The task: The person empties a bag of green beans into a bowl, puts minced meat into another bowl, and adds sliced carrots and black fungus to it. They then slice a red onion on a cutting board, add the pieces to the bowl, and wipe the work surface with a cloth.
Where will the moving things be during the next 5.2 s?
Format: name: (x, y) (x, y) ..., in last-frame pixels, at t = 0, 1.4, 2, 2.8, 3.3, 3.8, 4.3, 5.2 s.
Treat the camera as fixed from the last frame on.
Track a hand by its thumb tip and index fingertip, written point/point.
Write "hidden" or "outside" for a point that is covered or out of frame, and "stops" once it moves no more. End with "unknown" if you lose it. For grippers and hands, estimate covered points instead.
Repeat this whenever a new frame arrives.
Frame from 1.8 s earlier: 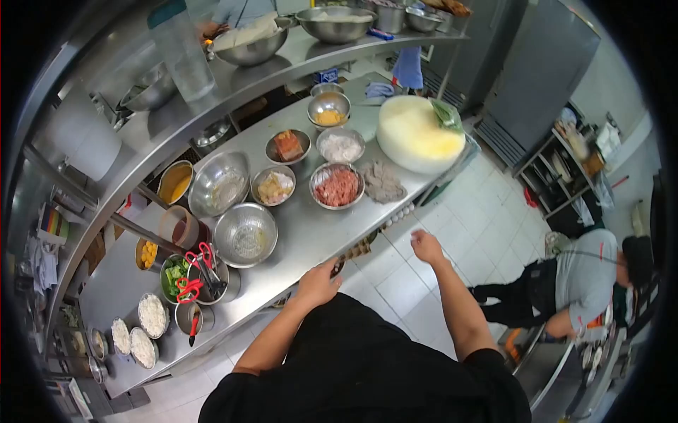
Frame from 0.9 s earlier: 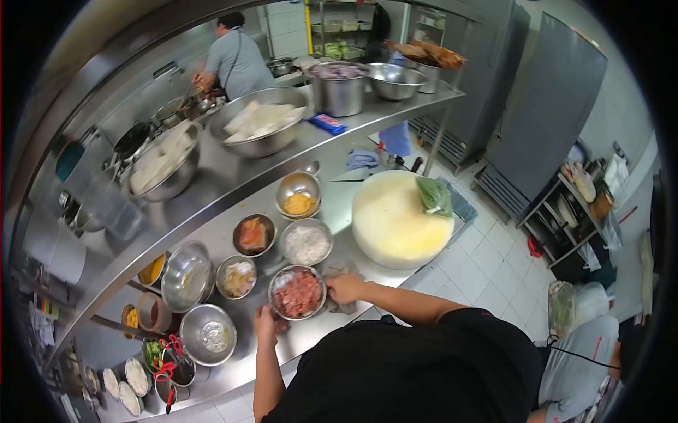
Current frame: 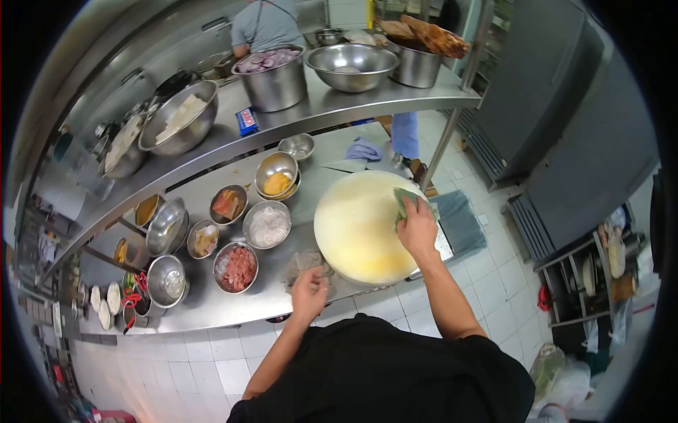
clear plastic bag of green beans: (426, 209) (426, 209) (426, 209) (418, 220) (422, 210) (396, 235) (399, 233) (390, 242)
clear plastic bag of green beans: (410, 205) (361, 217) (354, 224) stops
large kitchen knife with dark handle: (352, 168) (367, 150) (328, 240) (452, 235) (467, 238) (436, 240) (419, 252) (405, 186)
left hand: (324, 279)/(316, 266) (347, 237)/(344, 226) (329, 250)/(327, 249) (410, 223)/(396, 209) (425, 206)/(413, 199) (397, 246)/(381, 244) (391, 249)/(387, 250) (376, 246)/(371, 245)
right hand: (405, 219)/(407, 194) (380, 160)/(384, 159) (357, 254)/(359, 248) (463, 255)/(467, 260) (477, 257)/(478, 257) (456, 254)/(458, 251) (436, 266)/(441, 262) (420, 209)/(417, 195)

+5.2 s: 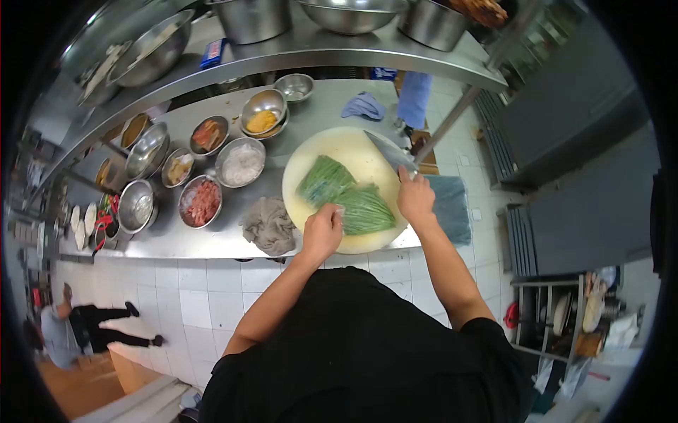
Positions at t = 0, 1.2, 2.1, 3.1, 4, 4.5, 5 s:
clear plastic bag of green beans: (362, 210) (148, 299) (82, 247) (75, 276) (211, 366) (316, 393) hidden
left hand: (340, 212)/(337, 209) (126, 316)/(126, 312) (61, 280)/(64, 279) (56, 267)/(62, 268) (200, 316)/(193, 306) (305, 405)/(300, 390) (279, 376)/(267, 363)
right hand: (404, 185)/(405, 169) (137, 287)/(139, 289) (73, 233)/(72, 245) (72, 278)/(78, 268) outside outside outside

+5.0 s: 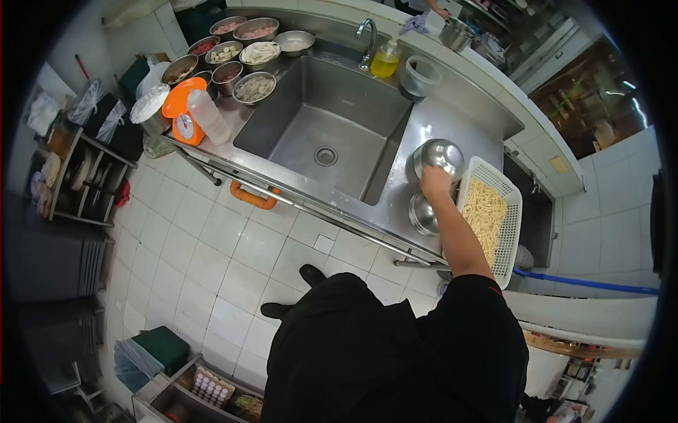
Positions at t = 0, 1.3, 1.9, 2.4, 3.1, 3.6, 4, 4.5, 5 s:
clear plastic bag of green beans: hidden (266, 404) outside outside outside outside outside outside outside
steel mixing bowl: (440, 160) (196, 228) outside stops
left hand: (264, 376)/(270, 388) (260, 404)/(261, 406) outside outside outside outside outside outside outside
right hand: (427, 174)/(426, 174) (212, 193)/(215, 186) outside outside outside outside outside outside outside

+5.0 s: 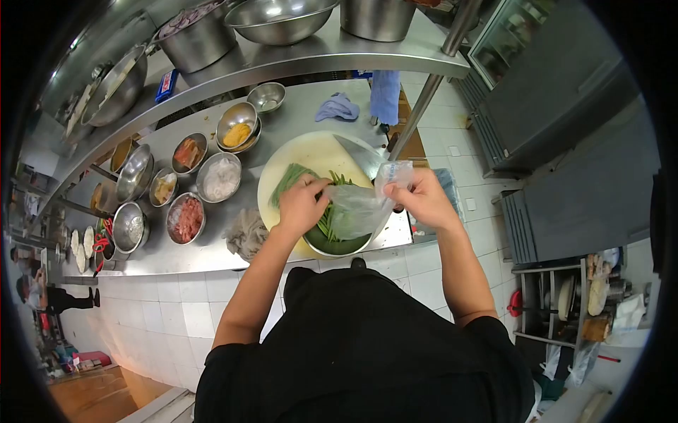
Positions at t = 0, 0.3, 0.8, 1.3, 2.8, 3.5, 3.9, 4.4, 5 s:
clear plastic bag of green beans: (363, 203) (443, 177) hidden hidden hidden hidden hidden hidden hidden
clear plastic bag of green beans: (289, 183) (289, 183) (289, 183) (289, 183) (330, 214) (342, 192) (401, 160) (429, 188) hidden
left hand: (332, 191)/(329, 179) (328, 186)/(321, 170) (399, 169)/(401, 177) (281, 179)/(268, 169) (315, 208)/(316, 199) (342, 217)/(330, 194) (323, 222)/(313, 194) (292, 219)/(291, 190) (320, 225)/(296, 196)
right hand: (391, 183)/(385, 188) (478, 163)/(467, 165) (428, 199)/(436, 177) (416, 190)/(426, 170) (345, 186)/(345, 187) (371, 149)/(365, 158) (434, 136)/(430, 129) (452, 183)/(460, 176) (383, 187)/(383, 169)

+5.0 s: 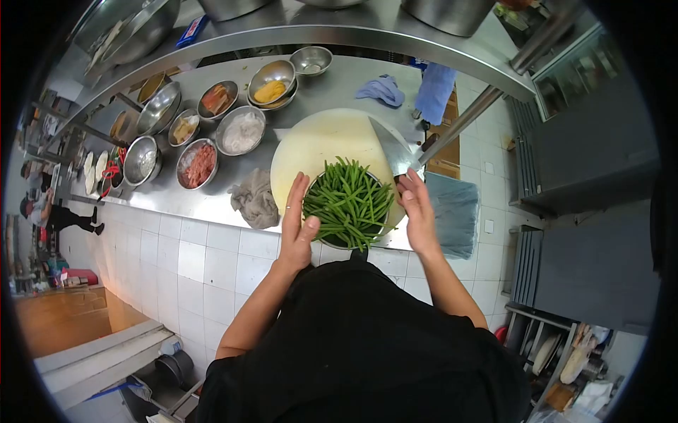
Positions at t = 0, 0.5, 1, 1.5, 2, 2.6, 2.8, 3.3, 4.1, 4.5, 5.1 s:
steel mixing bowl: (346, 211) (323, 209) (214, 114) (196, 65) (195, 73) stops
pile of loose green beans: (347, 203) (326, 203) (216, 108) (196, 62) (194, 72) stops
left hand: (322, 214)/(307, 175) (249, 244)/(236, 222) (184, 278)/(172, 268) (205, 317)/(200, 320) (201, 305)/(203, 309) (160, 288)/(164, 291) (140, 279)/(142, 281) (130, 284)/(132, 286) (93, 246)/(96, 246) (69, 202)/(71, 200) (86, 250)/(88, 253)
right hand: (404, 189)/(409, 170) (372, 216)/(367, 213) (250, 114)/(247, 114) (207, 65)/(214, 63) (204, 74)/(210, 72) (136, 112)/(140, 99) (79, 194)/(74, 189) (74, 222)/(74, 220) (77, 187)/(75, 180) (81, 185)/(81, 176) (86, 219)/(88, 212)

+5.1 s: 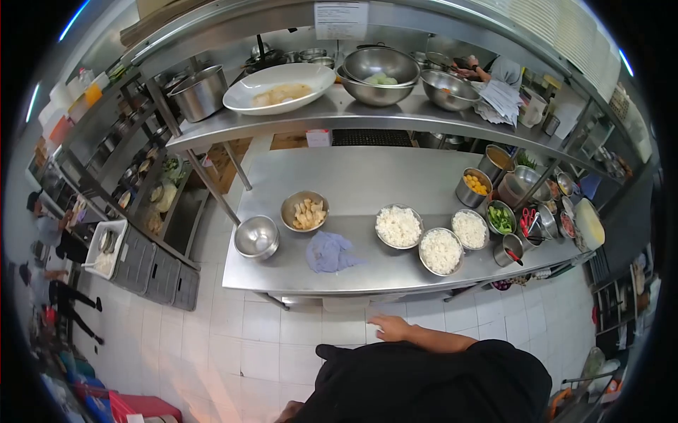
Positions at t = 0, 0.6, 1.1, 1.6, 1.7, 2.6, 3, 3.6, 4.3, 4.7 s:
small steel bowl: hidden hidden hidden hidden hidden hidden hidden hidden (613, 379) (614, 357)
left hand: (304, 398)/(303, 401) (404, 391)/(394, 381) outside (446, 413)/(439, 412) (461, 408)/(455, 407) (508, 389)/(506, 384) (535, 356)/(533, 356) (551, 356)/(549, 354) (613, 369)/(611, 370) (614, 351)/(613, 351)
right hand: (377, 331)/(370, 320) (480, 361)/(478, 363) outside (549, 422)/(549, 420) outside unknown

